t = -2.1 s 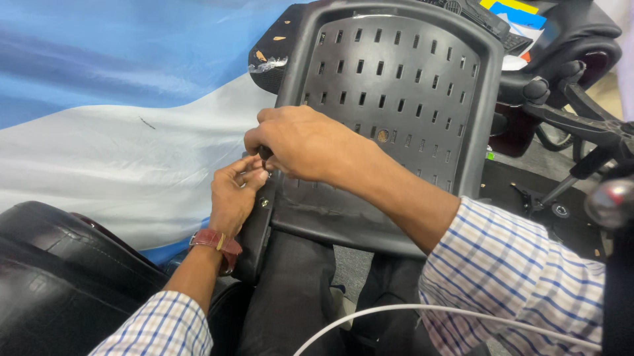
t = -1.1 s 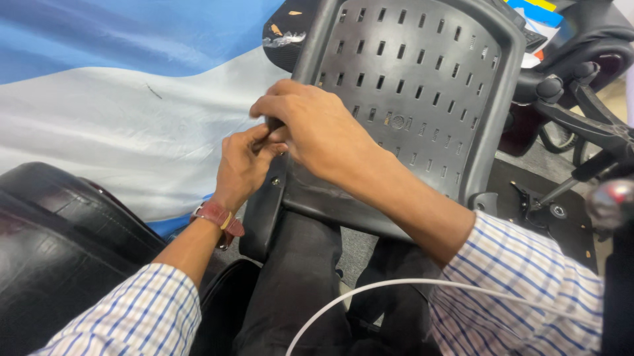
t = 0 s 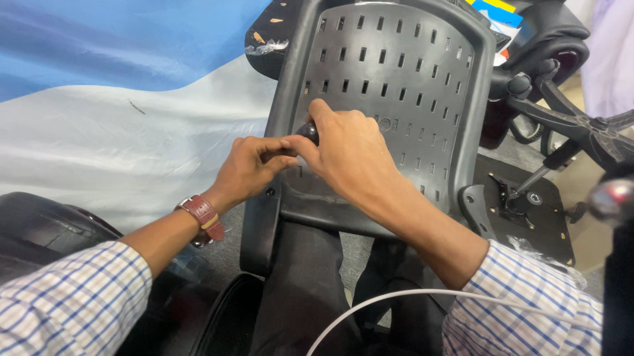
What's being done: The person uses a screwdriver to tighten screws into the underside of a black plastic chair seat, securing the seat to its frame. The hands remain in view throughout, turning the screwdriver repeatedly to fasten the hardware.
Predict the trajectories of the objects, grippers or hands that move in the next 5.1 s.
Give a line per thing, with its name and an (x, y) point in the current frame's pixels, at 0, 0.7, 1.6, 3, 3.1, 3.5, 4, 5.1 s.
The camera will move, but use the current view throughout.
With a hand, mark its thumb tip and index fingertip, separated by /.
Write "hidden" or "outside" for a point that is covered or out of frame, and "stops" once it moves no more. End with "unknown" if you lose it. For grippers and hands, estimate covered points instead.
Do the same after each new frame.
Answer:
black-handled screwdriver: (303, 136) (296, 125) (285, 122) (269, 121) (272, 121) (273, 124) (280, 118) (292, 101)
black slotted plastic chair seat with armrests: (386, 116) (386, 116) (386, 116) (386, 116) (386, 116) (379, 116) (375, 115) (376, 109)
left hand: (293, 163)/(295, 147) (287, 155)/(296, 148) (283, 154)/(287, 148) (275, 152)/(265, 132) (282, 156)/(273, 128) (256, 165)/(253, 178) (254, 180)/(262, 185) (250, 177)/(263, 183)
right hand: (295, 142)/(321, 129) (276, 134)/(301, 115) (268, 129)/(294, 99) (258, 132)/(284, 102) (248, 129)/(281, 106) (253, 125)/(276, 105) (262, 113)/(284, 96) (277, 82)/(297, 62)

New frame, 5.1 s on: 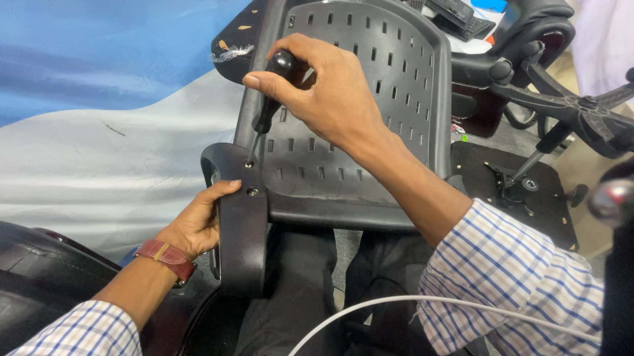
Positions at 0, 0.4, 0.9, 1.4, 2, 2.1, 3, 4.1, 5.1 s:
black-handled screwdriver: (268, 102) (264, 104) (259, 98) (247, 98) (242, 97) (242, 96) (246, 90) stops
black slotted plastic chair seat with armrests: (352, 105) (364, 103) (371, 101) (370, 104) (381, 111) stops
small metal screw: (249, 164) (249, 164) (249, 164) (249, 164) (249, 164) (249, 164) (259, 170) stops
left hand: (238, 183)/(252, 189) (238, 173)/(255, 183) (237, 165)/(256, 170) (239, 165)/(255, 171) (260, 135)/(266, 120) (266, 135)/(272, 128) (258, 128)/(259, 125) (249, 106)/(257, 92) (269, 116)/(252, 94)
right hand: (250, 84)/(271, 65) (241, 100)/(261, 70) (230, 91)/(248, 42) (229, 92)/(242, 47) (216, 87)/(225, 32) (212, 79)/(221, 26) (220, 69)/(230, 21) (247, 62)/(234, 23) (225, 67)/(233, 25)

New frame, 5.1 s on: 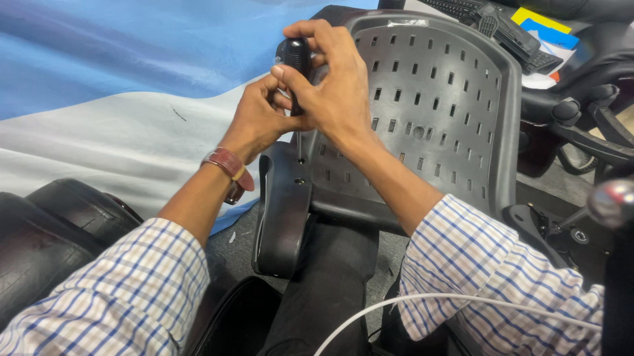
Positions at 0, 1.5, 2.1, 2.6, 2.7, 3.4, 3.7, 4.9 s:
black-handled screwdriver: (296, 94) (306, 89) (312, 93) (313, 85) (312, 86) (310, 85) (307, 81) (307, 87)
left hand: (312, 119)/(300, 98) (312, 122)/(306, 104) (322, 126)/(316, 109) (316, 106)/(320, 94) (314, 114)/(304, 95) (315, 106)/(311, 94) (319, 105)/(320, 85) (323, 117)/(310, 97)
right hand: (281, 71)/(293, 34) (300, 54)/(307, 23) (287, 69)/(319, 29) (290, 63)/(325, 19) (294, 60)/(320, 19) (291, 65)/(323, 24) (298, 45)/(320, 6) (293, 62)/(320, 16)

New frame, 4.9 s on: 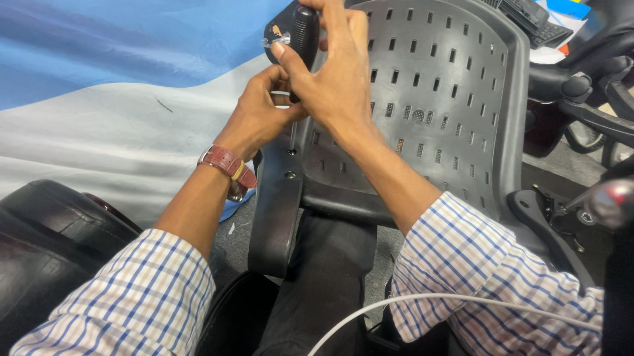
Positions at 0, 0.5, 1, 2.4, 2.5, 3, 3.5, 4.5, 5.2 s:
black-handled screwdriver: (298, 76) (295, 81) (295, 84) (293, 83) (291, 85) (298, 95) (295, 96) (289, 91) (296, 90)
left hand: (317, 107)/(303, 86) (303, 111)/(290, 95) (306, 118)/(301, 105) (296, 110)/(287, 93) (295, 109)/(279, 98) (296, 123)/(294, 120) (298, 118)/(301, 116) (291, 85)/(279, 96) (295, 111)/(291, 106)
right hand: (281, 49)/outside (276, 56)/(295, 16) (262, 49)/(297, 16) (274, 46)/(290, 11) (271, 65)/(285, 29) (273, 70)/(297, 36) (273, 79)/(292, 45) (267, 71)/(279, 36) (277, 58)/(294, 25)

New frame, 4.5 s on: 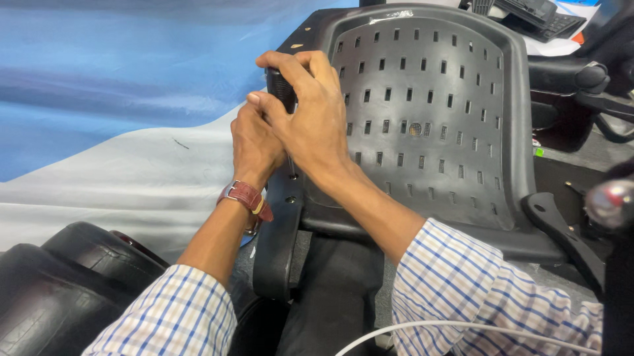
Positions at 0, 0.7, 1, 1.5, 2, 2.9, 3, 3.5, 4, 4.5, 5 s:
black-handled screwdriver: (284, 114) (291, 112) (283, 107) (274, 105) (282, 104) (290, 102) (290, 102) (293, 104) (281, 107) (282, 108) (298, 115)
left hand: (288, 106)/(278, 117) (293, 132)/(289, 126) (299, 123)/(283, 104) (284, 103)/(274, 115) (289, 124)/(294, 118) (292, 130)/(279, 115) (299, 130)/(283, 109) (310, 132)/(292, 120) (302, 126)/(304, 116) (302, 132)/(301, 121) (299, 143)/(301, 121)
right hand: (259, 100)/(267, 65) (266, 86)/(280, 52) (266, 87)/(271, 42) (260, 91)/(252, 43) (256, 87)/(266, 44) (266, 87)/(290, 46) (271, 83)/(290, 45) (257, 74)/(291, 45) (259, 84)/(262, 62) (256, 79)/(286, 59) (266, 77)/(297, 64)

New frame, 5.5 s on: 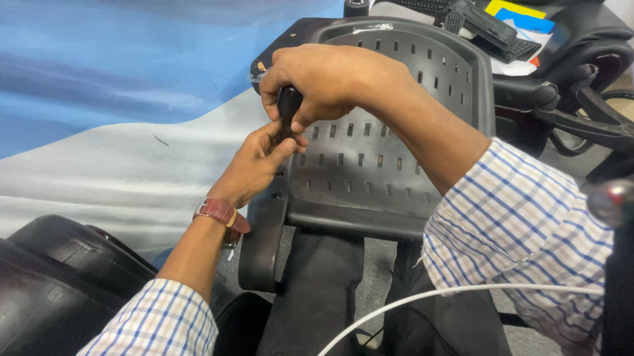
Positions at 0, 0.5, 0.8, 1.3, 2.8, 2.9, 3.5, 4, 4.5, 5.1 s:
black-handled screwdriver: (286, 114) (279, 110) (276, 110) (273, 113) (265, 109) (273, 104) (280, 117) (270, 112) (284, 110) (280, 107)
left hand: (296, 141)/(303, 132) (293, 135)/(300, 126) (291, 134)/(294, 132) (289, 136)/(291, 133) (296, 136)/(284, 119) (288, 129)/(288, 108) (303, 143)/(284, 115) (301, 142)/(283, 125) (294, 133)/(291, 115) (295, 131)/(295, 113)
right hand: (292, 136)/(281, 115) (274, 105)/(276, 87) (249, 69)/(289, 77) (241, 79)/(266, 66) (250, 86)/(270, 78) (275, 82)/(261, 70) (266, 109)/(273, 85) (233, 78)/(288, 98) (254, 89)/(258, 66) (288, 108)/(278, 94)

